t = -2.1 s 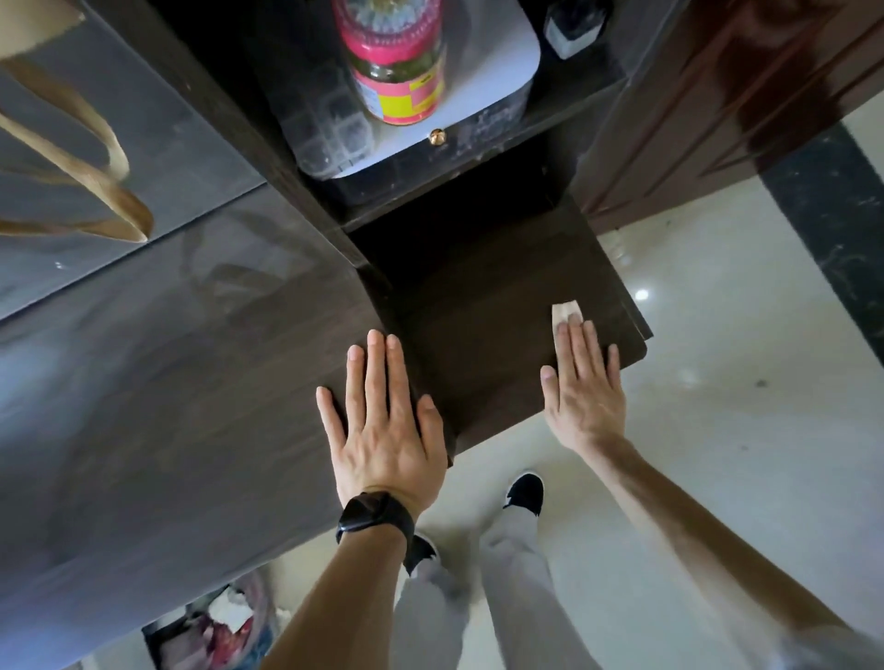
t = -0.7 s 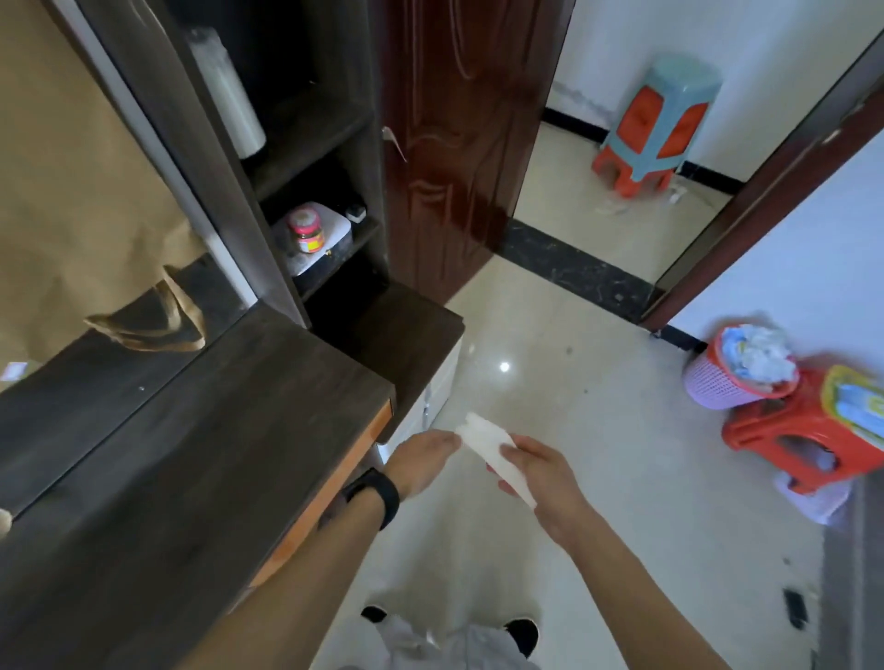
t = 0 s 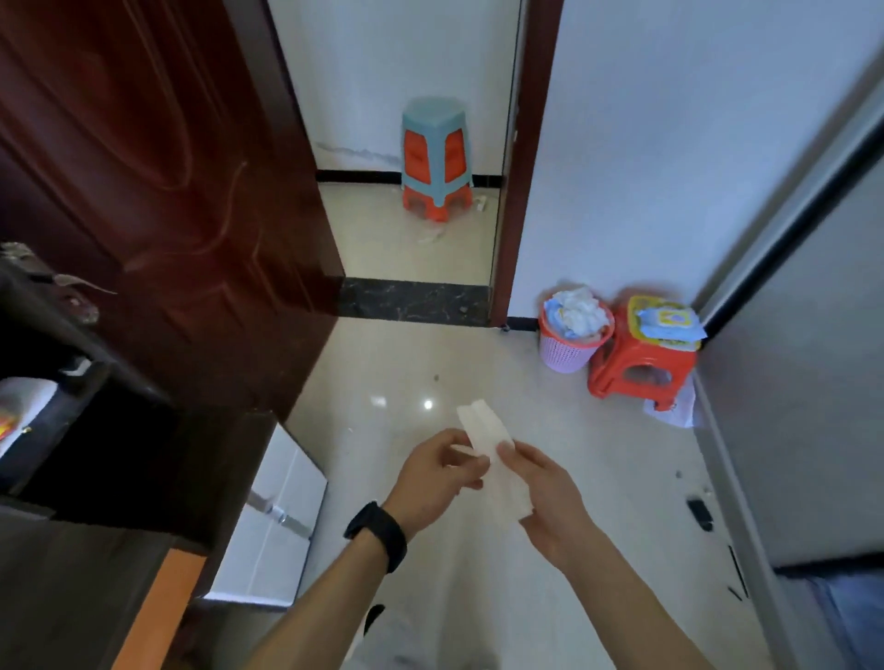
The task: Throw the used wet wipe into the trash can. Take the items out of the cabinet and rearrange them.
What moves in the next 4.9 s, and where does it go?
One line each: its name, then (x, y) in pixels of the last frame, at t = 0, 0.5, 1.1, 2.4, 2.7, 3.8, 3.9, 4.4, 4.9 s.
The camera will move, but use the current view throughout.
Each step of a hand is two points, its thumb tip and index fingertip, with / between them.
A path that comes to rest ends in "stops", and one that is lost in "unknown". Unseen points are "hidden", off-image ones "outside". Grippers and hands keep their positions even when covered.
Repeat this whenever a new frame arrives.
white wet wipe: (495, 453) (585, 331) (608, 249) (605, 231) (606, 214) hidden hidden hidden hidden
left hand: (487, 457)/(485, 449) (570, 306)/(579, 309) (606, 244)/(609, 240) (600, 123)/(603, 88) (594, 127)/(603, 86) (485, 182)/(458, 170) (468, 196)/(437, 186) (256, 298)/(199, 290) (38, 378)/(0, 372)
right hand: (499, 449)/(490, 448) (608, 337)/(595, 327) (615, 258)/(613, 249) (608, 233)/(605, 233) (621, 206)/(617, 214) (523, 112)/(503, 117) (500, 117)/(479, 119) (305, 178)/(265, 166) (122, 268)/(74, 261)

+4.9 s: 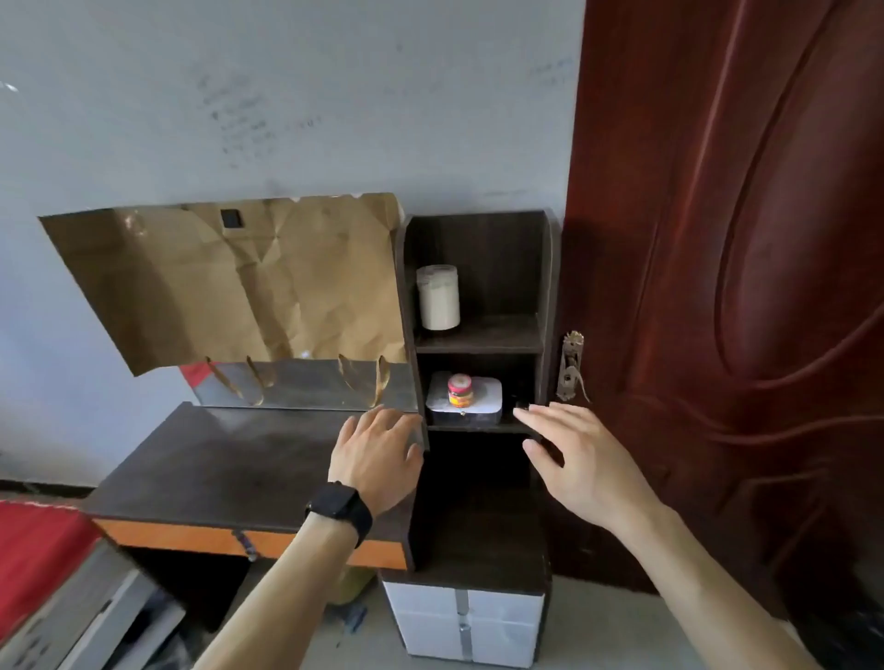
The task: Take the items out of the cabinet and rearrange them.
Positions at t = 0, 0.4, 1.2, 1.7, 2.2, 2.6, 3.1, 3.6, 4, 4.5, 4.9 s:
small jar with pink lid: (460, 390) (460, 390) (472, 386) (495, 540) (486, 537) (485, 526) stops
clear plastic pill organizer: (438, 391) (438, 391) (437, 401) (471, 500) (483, 512) (483, 506) (489, 509) stops
white-lidded storage box: (466, 399) (466, 399) (466, 399) (466, 399) (466, 399) (466, 399) (466, 399) (469, 389) (467, 413) (405, 467) (295, 431)
left hand: (415, 445)/(420, 420) (419, 413)/(420, 409) (436, 406)/(437, 417) (458, 494)/(452, 501) (467, 506)/(451, 501) (466, 499)/(454, 497) (417, 420)/(403, 389) (422, 390)/(409, 343) (449, 426)/(425, 434) (398, 472)/(391, 488) (289, 429)/(283, 442)
right hand: (529, 443)/(519, 409) (474, 398)/(469, 384) (457, 390)/(477, 384) (475, 538)/(507, 538) (471, 544)/(498, 530) (469, 537)/(504, 517) (485, 401)/(505, 406) (487, 405)/(502, 410) (477, 439)/(501, 431) (422, 487)/(437, 467) (349, 455)/(360, 442)

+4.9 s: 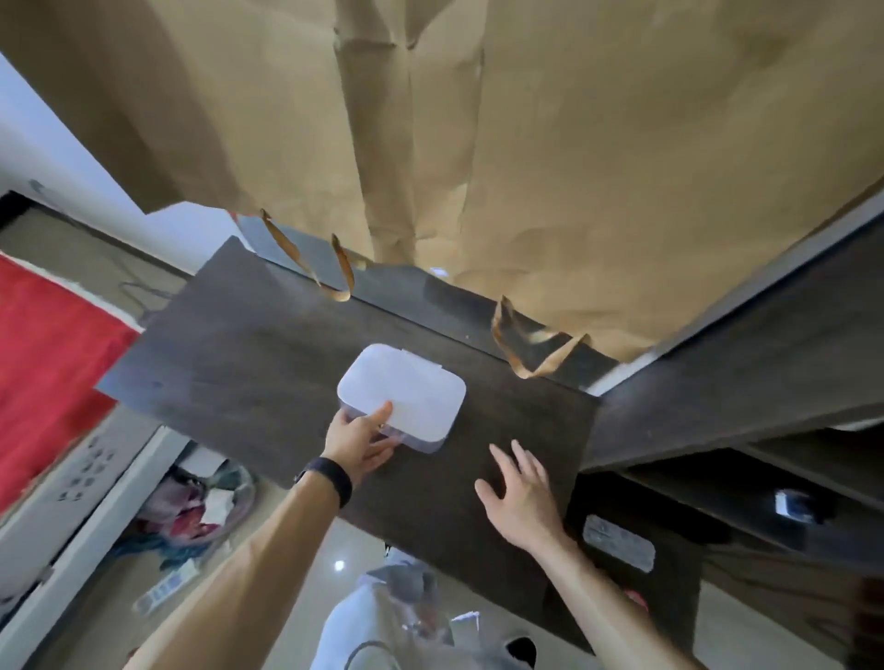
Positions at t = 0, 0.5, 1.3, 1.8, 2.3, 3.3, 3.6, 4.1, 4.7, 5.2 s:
white-lidded storage box: (401, 397) (384, 343) stops
small clear bottle with black cap: (793, 506) (793, 506) (793, 506) (793, 506) (801, 512) outside (818, 656) (578, 540) (534, 484) (534, 483)
dark bottle with round black cap: (845, 494) (845, 494) (845, 494) (845, 494) (845, 494) (828, 524) (759, 584) (517, 509) (484, 454) (491, 451)
left hand: (394, 402)/(379, 402) (373, 351)/(364, 360) (433, 416)/(427, 426) (704, 573)/(721, 516) (687, 562)/(717, 497) (818, 545)/(802, 490) (750, 606)/(741, 540) (518, 530)/(517, 481) (478, 484)/(484, 425) (461, 529)/(482, 467)
right hand: (480, 476)/(494, 440) (446, 447)/(460, 402) (539, 514)/(537, 470) (775, 613)/(792, 569) (782, 532)/(816, 502) outside (806, 659)/(804, 632) (573, 556)/(568, 523) (514, 493)/(538, 461) (505, 527)/(533, 486)

